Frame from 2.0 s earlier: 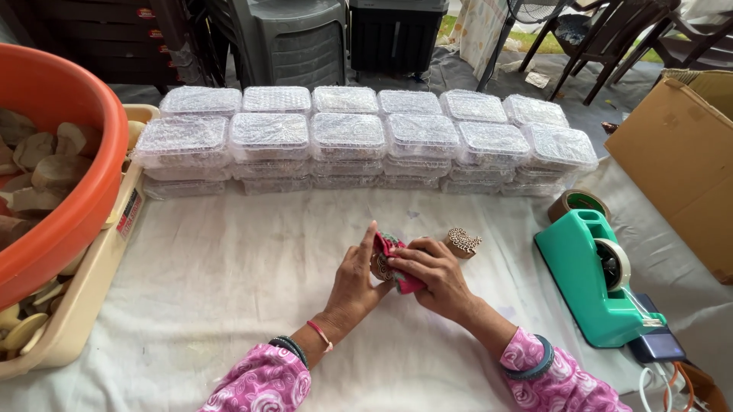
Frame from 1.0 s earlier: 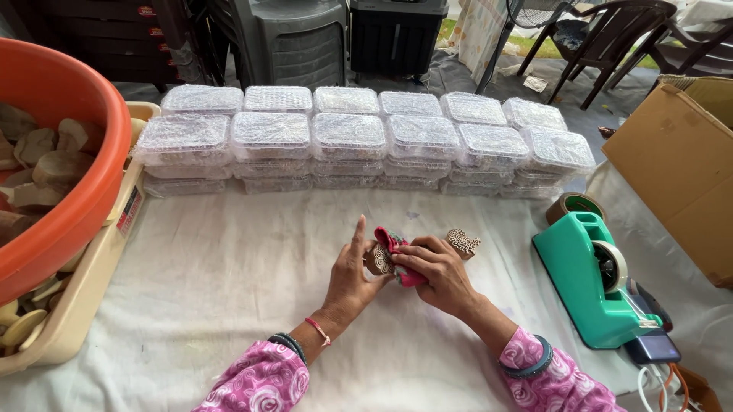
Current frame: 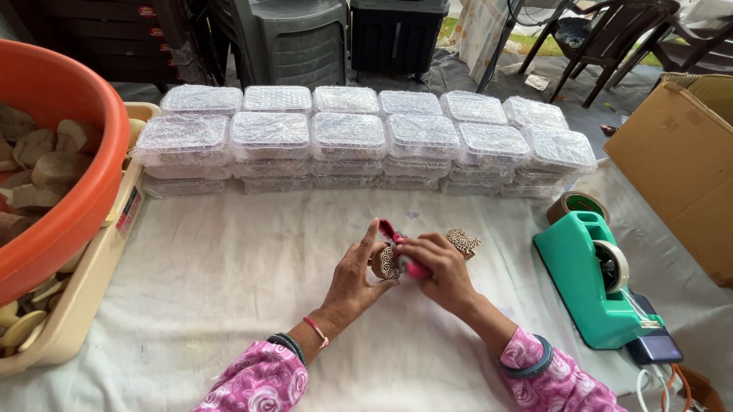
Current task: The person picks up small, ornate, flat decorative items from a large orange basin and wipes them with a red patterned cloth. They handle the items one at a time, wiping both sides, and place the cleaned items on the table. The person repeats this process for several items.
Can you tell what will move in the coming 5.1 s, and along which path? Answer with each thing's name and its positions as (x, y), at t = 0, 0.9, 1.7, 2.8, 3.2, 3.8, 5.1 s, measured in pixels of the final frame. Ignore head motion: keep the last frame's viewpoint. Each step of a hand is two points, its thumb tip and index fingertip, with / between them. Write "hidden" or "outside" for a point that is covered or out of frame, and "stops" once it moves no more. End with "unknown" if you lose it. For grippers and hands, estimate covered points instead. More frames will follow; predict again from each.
red patterned cloth: (404, 254) (415, 248) (385, 254) (393, 263) (401, 256) (404, 251) (387, 275)
round carved wooden block: (386, 262) (395, 249) (373, 261) (375, 262) (380, 259) (377, 256) (359, 245)
left hand: (397, 284)/(371, 218) (394, 267)/(379, 247) (378, 268)/(370, 251) (384, 272)/(381, 250) (386, 271)/(379, 250) (376, 250)/(375, 233) (360, 243)/(355, 223)
right hand: (412, 264)/(398, 245) (404, 265)/(406, 237) (401, 281)/(382, 262) (408, 281)/(389, 260) (414, 270)/(397, 251) (404, 267)/(399, 245) (396, 297)/(383, 274)

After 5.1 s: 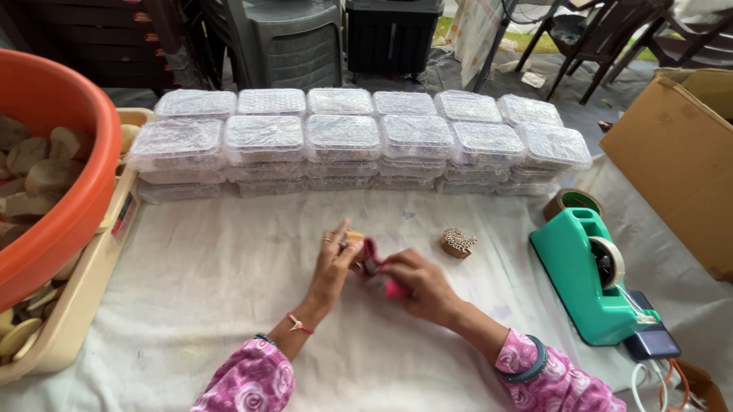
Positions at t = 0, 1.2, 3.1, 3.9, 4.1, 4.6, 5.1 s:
red patterned cloth: (381, 272) (378, 316) (359, 284) stops
round carved wooden block: (354, 244) (429, 236) stops
left hand: (355, 242)/(349, 222) (427, 259)/(429, 204) (71, 166)/(80, 150) outside outside outside outside
right hand: (391, 294)/(378, 271) (378, 330)/(362, 308) (378, 317)/(358, 297) (383, 321)/(357, 300) (383, 319)/(357, 298) (384, 319)/(359, 297) (377, 312)/(361, 296)

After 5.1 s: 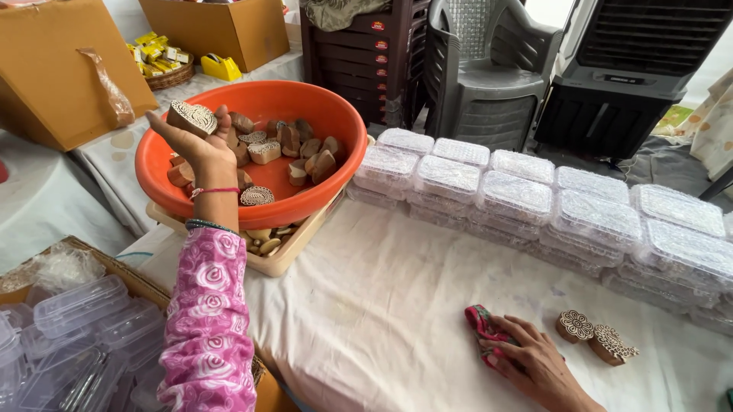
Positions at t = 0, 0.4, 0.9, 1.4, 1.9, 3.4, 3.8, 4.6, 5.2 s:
red patterned cloth: (486, 332) (494, 326) (527, 298) (509, 290) (525, 292) (532, 314) (568, 309) (545, 314) (544, 298)
heart-shaped carved wooden block: (192, 118) (387, 202) (498, 300) (484, 306) (495, 313) (512, 307) (519, 289) stops
left hand: (147, 112)/(176, 105) (360, 166)/(385, 177) (486, 266)/(505, 285) (482, 270)/(496, 288) (488, 274)/(509, 290) (509, 282)/(523, 296) (508, 278)/(515, 280) (511, 284)/(508, 286) (510, 287)/(505, 281)
right hand: (492, 362)/(481, 339) (505, 344)/(494, 327) (531, 317)/(532, 299) (505, 322)/(507, 302) (513, 320)/(517, 305) (509, 331)/(528, 301) (546, 311)/(569, 299) (529, 319)/(543, 299) (531, 326)/(537, 292)

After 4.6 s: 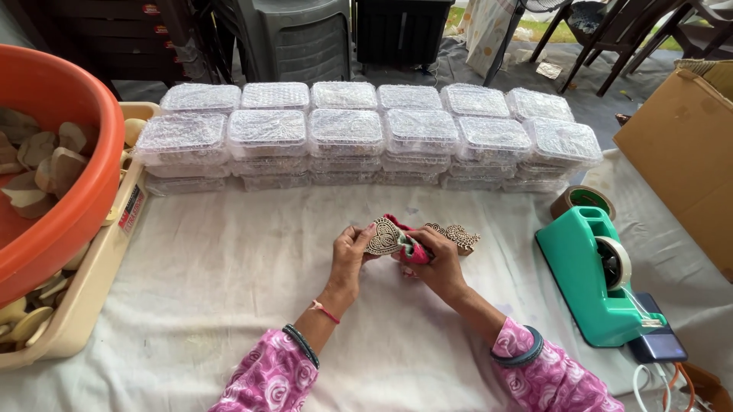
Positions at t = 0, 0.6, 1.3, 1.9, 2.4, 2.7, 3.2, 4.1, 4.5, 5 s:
red patterned cloth: (410, 246) (405, 233) (418, 234) (412, 242) (398, 246) (406, 236) (398, 251) (411, 259) (419, 255) (431, 233)
heart-shaped carved wooden block: (384, 237) (380, 233) (394, 249) (386, 238) (383, 250) (391, 259) (384, 260) (388, 237) (392, 233) (394, 242)
left hand: (375, 228)/(374, 230) (375, 232)/(369, 226) (403, 248)/(401, 232) (384, 234)/(383, 223) (379, 229)/(388, 226) (378, 230)/(400, 246) (371, 227)/(393, 251) (376, 228)/(391, 214) (395, 247)/(391, 212) (400, 253)/(376, 199)
right hand: (399, 257)/(405, 233) (402, 263)/(398, 230) (405, 250)/(408, 231) (414, 257)/(410, 235) (403, 264)/(400, 235) (415, 262)/(409, 233) (411, 269)/(403, 248) (403, 260)/(399, 234) (412, 256)/(409, 238) (423, 233)/(426, 212)

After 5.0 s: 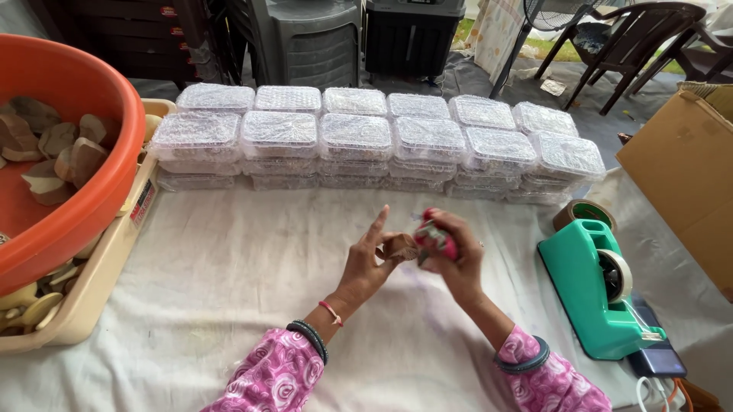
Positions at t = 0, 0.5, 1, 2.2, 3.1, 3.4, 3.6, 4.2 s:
red patterned cloth: (435, 239) (423, 253) (426, 250) (404, 268) (404, 259) (422, 245) (427, 241) (427, 256)
heart-shaped carved wooden block: (399, 247) (391, 244) (388, 245) (386, 253) (382, 245) (383, 232) (398, 248) (395, 239)
left hand: (404, 258)/(382, 204) (404, 255)/(392, 223) (395, 252)/(384, 237) (389, 255)/(393, 236) (388, 246)/(383, 231) (381, 237)/(371, 227) (395, 245)/(395, 233) (392, 244)/(397, 238)
right hand: (428, 240)/(431, 218) (416, 243)/(415, 246) (427, 253)/(426, 235) (413, 275)/(401, 255) (411, 278)/(400, 253) (427, 266)/(419, 242) (423, 245)/(419, 226) (420, 242)/(415, 238)

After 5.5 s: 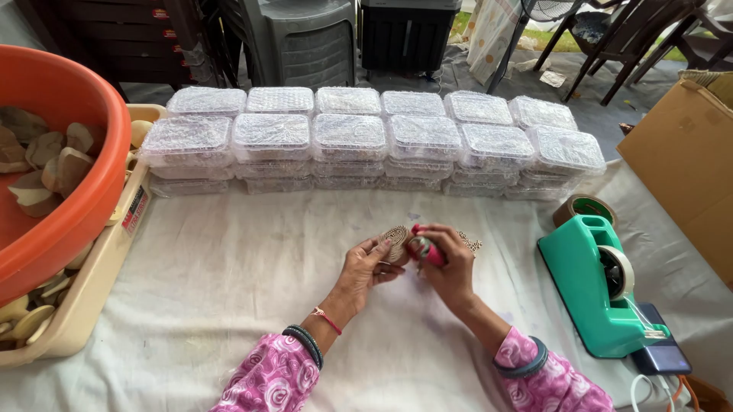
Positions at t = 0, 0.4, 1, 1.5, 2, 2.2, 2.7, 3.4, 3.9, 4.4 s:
red patterned cloth: (426, 250) (428, 248) (428, 249) (421, 251) (406, 268) (396, 276) (392, 277) (418, 256) (425, 251) (416, 249)
heart-shaped carved wooden block: (395, 244) (394, 244) (397, 246) (392, 248) (387, 253) (382, 248) (386, 243) (384, 246) (402, 275) (384, 246)
left hand: (387, 241)/(397, 244) (395, 246)/(396, 231) (398, 249)/(393, 235) (387, 238)/(399, 239) (378, 234)/(396, 234) (374, 232)/(389, 237) (376, 233)/(390, 236) (376, 229)/(392, 239) (406, 252)/(415, 259) (376, 234)/(384, 236)
right hand: (417, 251)/(418, 234) (415, 248)/(416, 236) (418, 249)/(414, 234) (411, 248)/(413, 234) (409, 269)/(398, 249) (397, 283)/(384, 265) (395, 283)/(381, 265) (410, 247)/(406, 238) (417, 247)/(416, 238) (411, 261)/(408, 235)

